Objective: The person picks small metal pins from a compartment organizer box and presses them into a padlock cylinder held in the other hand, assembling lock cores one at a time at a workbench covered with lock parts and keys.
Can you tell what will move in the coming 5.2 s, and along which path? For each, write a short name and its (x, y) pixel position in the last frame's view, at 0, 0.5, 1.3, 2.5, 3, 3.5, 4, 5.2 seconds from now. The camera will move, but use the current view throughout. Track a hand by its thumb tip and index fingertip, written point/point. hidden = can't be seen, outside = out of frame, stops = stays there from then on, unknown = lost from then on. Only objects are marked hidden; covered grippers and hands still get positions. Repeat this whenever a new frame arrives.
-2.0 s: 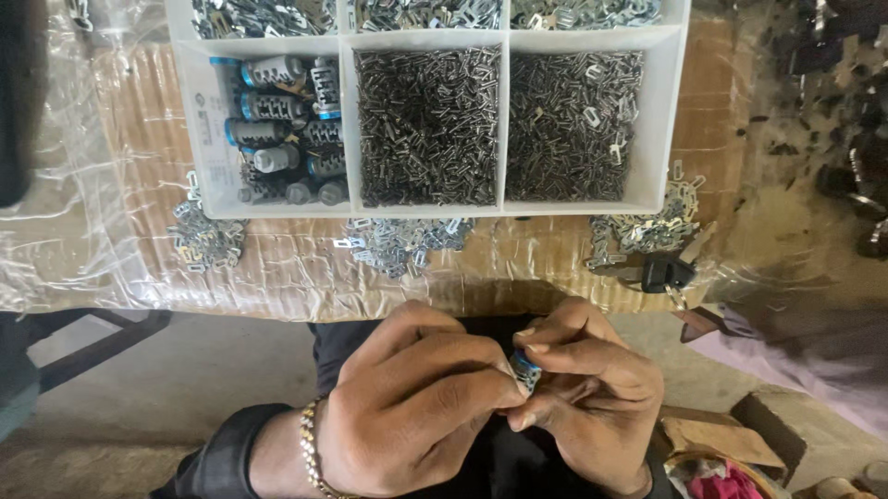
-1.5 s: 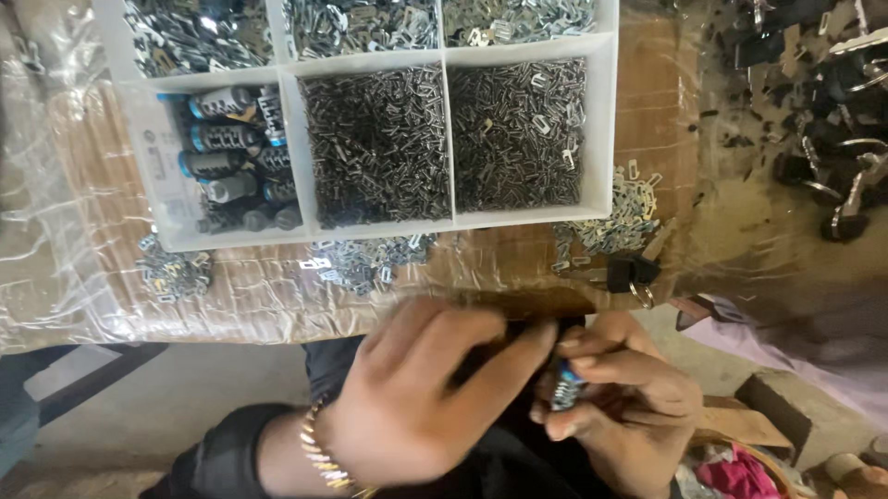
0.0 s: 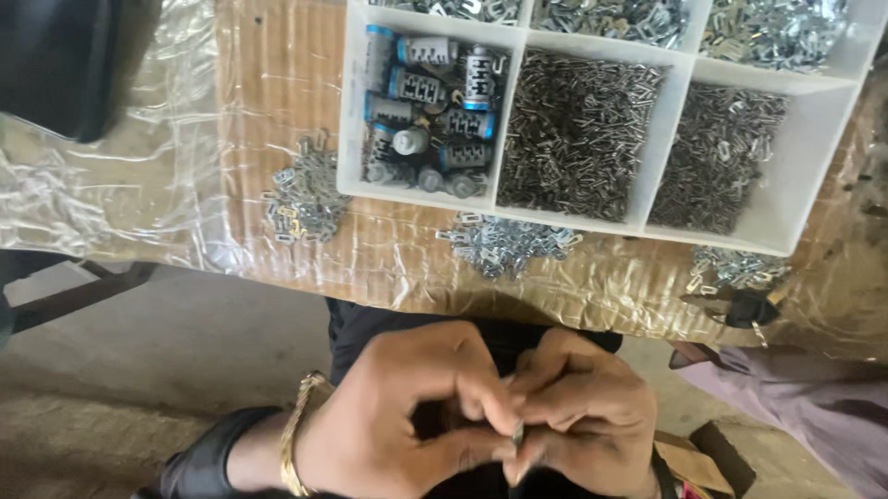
grey lock cylinder with blue cap: (516, 427) (587, 381) (760, 399) hidden hidden hidden hidden hidden
grey lock cylinder with blue cap: hidden hidden hidden hidden (733, 74) (719, 104) (749, 98) (702, 106)
left hand: (506, 449)/(512, 403) (462, 322)/(476, 315) (771, 348)/(786, 316) (402, 173)/(385, 168) (559, 162)/(556, 140) (602, 124)/(581, 113) (636, 132)/(629, 103) (662, 110)/(683, 68)
right hand: (512, 447)/(515, 397) (585, 416)/(607, 356) (738, 411)/(745, 403) (631, 280)/(697, 214) (798, 62)/(748, 38) (744, 99)/(739, 33) (705, 133)/(779, 33) (682, 129)/(744, 57)

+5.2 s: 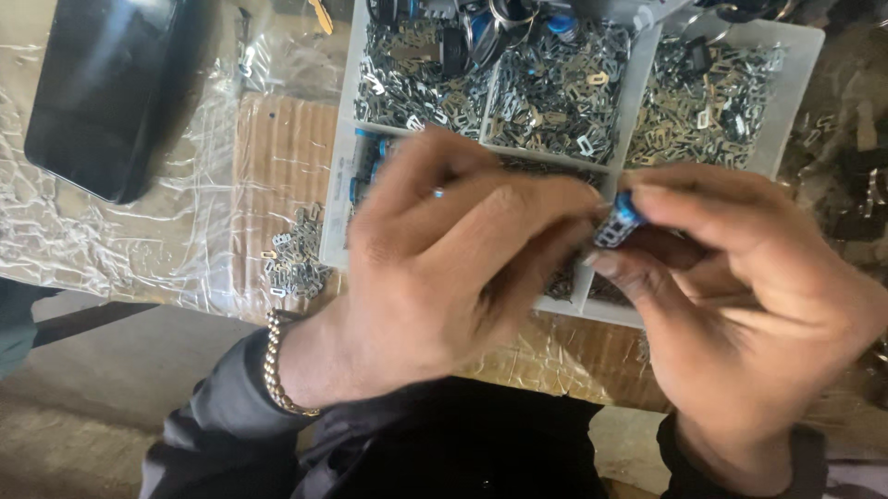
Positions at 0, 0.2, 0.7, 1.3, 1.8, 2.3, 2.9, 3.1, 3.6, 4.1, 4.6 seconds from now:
grey lock cylinder with blue cap: (619, 222) (636, 213) (631, 233) (618, 238) (607, 243) (651, 206) (625, 245) (622, 243) (643, 224) (641, 222) (633, 232)
left hand: (582, 225)/(588, 200) (560, 222)/(549, 206) (578, 252)/(590, 220) (559, 253)/(560, 236) (550, 260)/(535, 241) (552, 218)/(562, 192) (592, 248)/(545, 222) (589, 259)/(545, 234) (560, 213)/(548, 190) (583, 228)/(572, 189) (579, 239)/(581, 218)
right hand: (607, 237)/(646, 189) (614, 234)/(674, 168) (617, 254)/(665, 212) (611, 252)/(649, 214) (608, 252)/(642, 233) (630, 233)/(686, 170) (610, 254)/(657, 219) (608, 256)/(653, 220) (620, 244)/(681, 190) (623, 248)/(685, 198) (624, 247)/(670, 203)

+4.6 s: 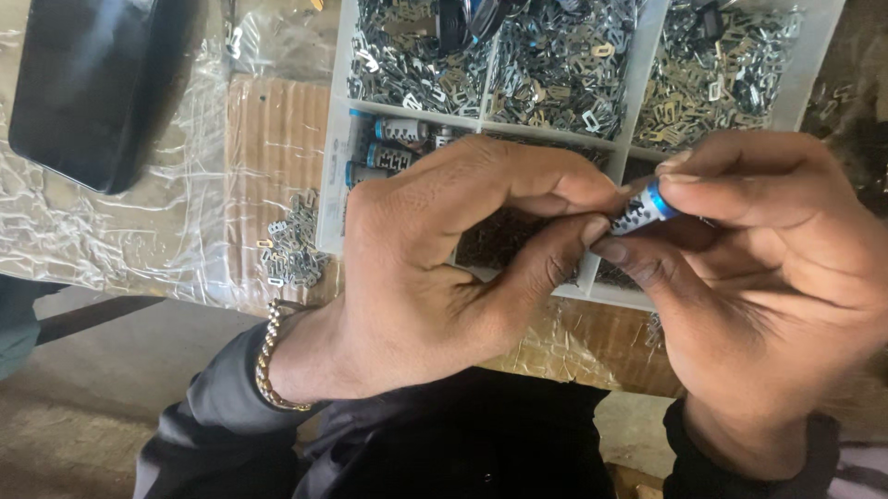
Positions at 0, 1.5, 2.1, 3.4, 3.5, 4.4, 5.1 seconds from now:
grey lock cylinder with blue cap: (642, 208) (645, 217) (642, 213) (685, 436) (806, 487) (641, 450) (506, 414)
black-headed keys on a ring: hidden hidden hidden hidden (698, 471) (743, 361) (743, 361)
left hand: (586, 215)/(588, 192) (597, 218)/(559, 203) (549, 204)/(544, 188) (492, 468)/(509, 461) (612, 489)/(634, 487) (279, 352)/(271, 353) (366, 343)/(338, 277)
right hand: (632, 225)/(682, 176) (627, 239)/(692, 194) (639, 230)/(686, 188) (664, 462)/(724, 453) (756, 482)/(851, 490) (627, 478)/(674, 437) (505, 446)/(519, 406)

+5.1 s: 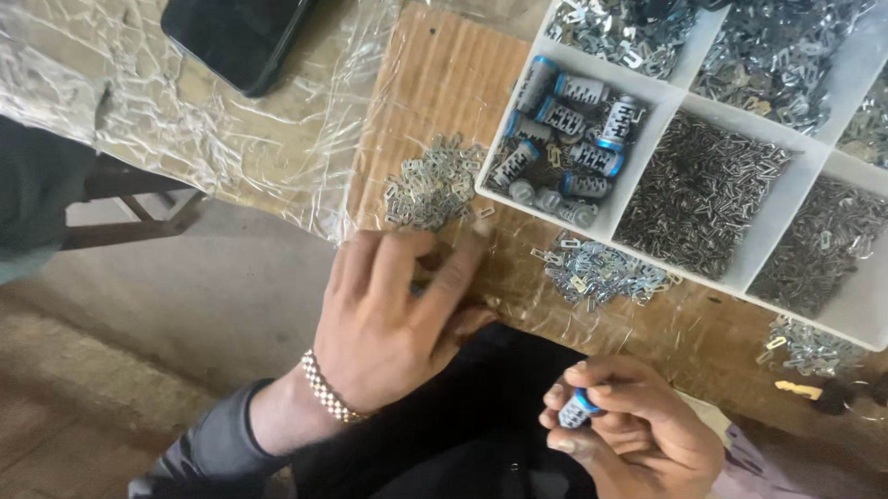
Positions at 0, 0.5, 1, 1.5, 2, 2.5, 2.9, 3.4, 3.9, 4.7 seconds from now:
grey lock cylinder with blue cap: (579, 408) (595, 403) (542, 450) (604, 435) (659, 446) (725, 488) (669, 458) (609, 418) (533, 401) (600, 421)
small flat metal wafer: (484, 213) (509, 358) hidden hidden hidden hidden hidden hidden hidden hidden
left hand: (470, 306)/(471, 231) (494, 353)/(494, 347) (522, 419)/(546, 402) (482, 310)/(489, 310) (661, 470)/(712, 458) (717, 397)/(766, 350) (627, 396)/(650, 388) (605, 427)/(625, 419) (501, 378)/(493, 341) (577, 418)/(607, 406)
right hand: (568, 439)/(600, 402) (579, 432)/(617, 390) (556, 451)/(574, 428) (587, 457)/(622, 412) (633, 472)/(666, 438) outside/(747, 482) (647, 480)/(697, 440) (603, 449)/(628, 405) (518, 430)/(543, 384) (591, 435)/(618, 398)

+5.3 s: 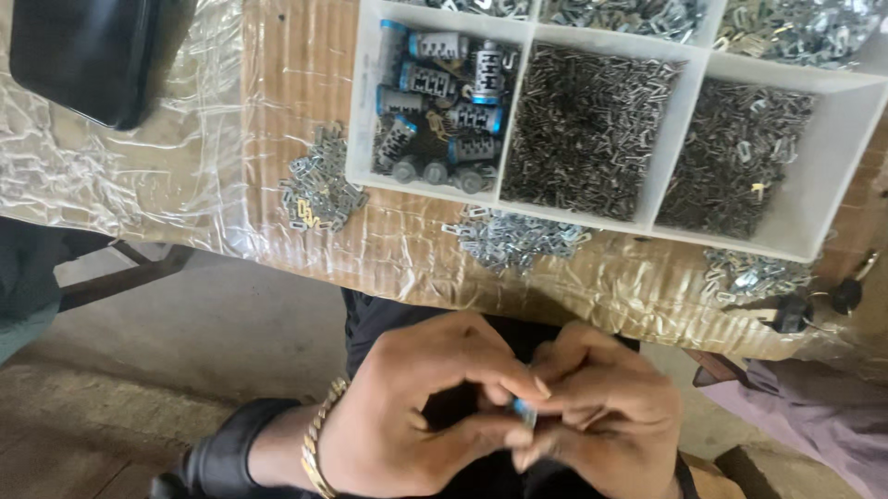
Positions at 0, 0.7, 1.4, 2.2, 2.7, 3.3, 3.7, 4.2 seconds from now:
grey lock cylinder with blue cap: (526, 412) (548, 372) (532, 372) (558, 369) (567, 370) (526, 409) (846, 423) (555, 369)
black-headed keys on a ring: (813, 306) (813, 306) (813, 306) (813, 306) (813, 306) (813, 306) (836, 309) (473, 357)
left hand: (528, 427)/(542, 382) (493, 397)/(489, 388) (484, 402)/(493, 397) (404, 316)/(412, 279) (374, 291)/(371, 281) (541, 429)/(549, 389) (808, 373)/(826, 341) (549, 388)/(500, 356)
right hand: (513, 450)/(527, 405) (546, 397)/(568, 346) (538, 405)/(549, 351) (543, 396)/(569, 345) (553, 394)/(579, 353) (534, 427)/(546, 379) (827, 414)/(859, 424) (582, 398)/(599, 381)

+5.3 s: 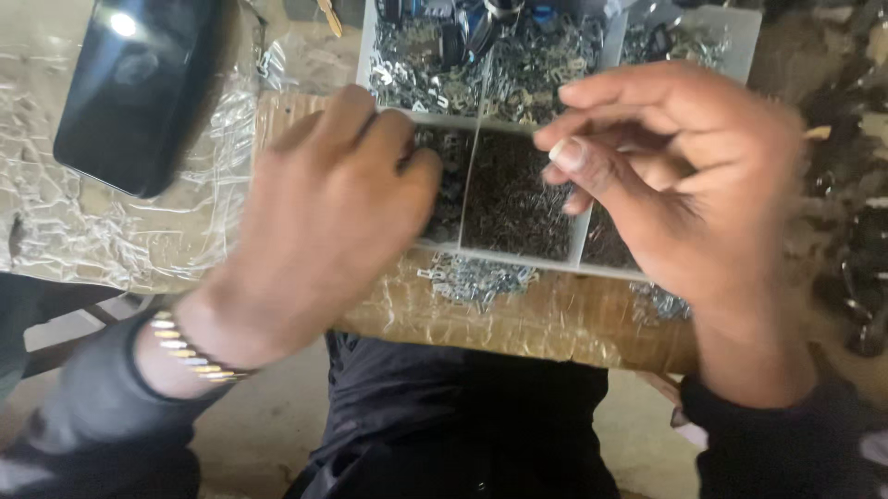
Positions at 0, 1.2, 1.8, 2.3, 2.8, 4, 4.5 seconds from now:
grey lock cylinder with blue cap: hidden (625, 198) (617, 214) (617, 207) stops
left hand: (392, 146)/(388, 163) (577, 192)/(587, 162) (588, 197)/(594, 170) (594, 204)/(591, 173) (587, 201)/(591, 175) (581, 209)/(581, 179) (573, 216)/(575, 188)
right hand: (566, 126)/(562, 83) (618, 202)/(652, 149) (602, 217)/(637, 174) (603, 215)/(631, 176) (604, 216)/(645, 165) (608, 211)/(649, 171) (608, 216)/(644, 173)

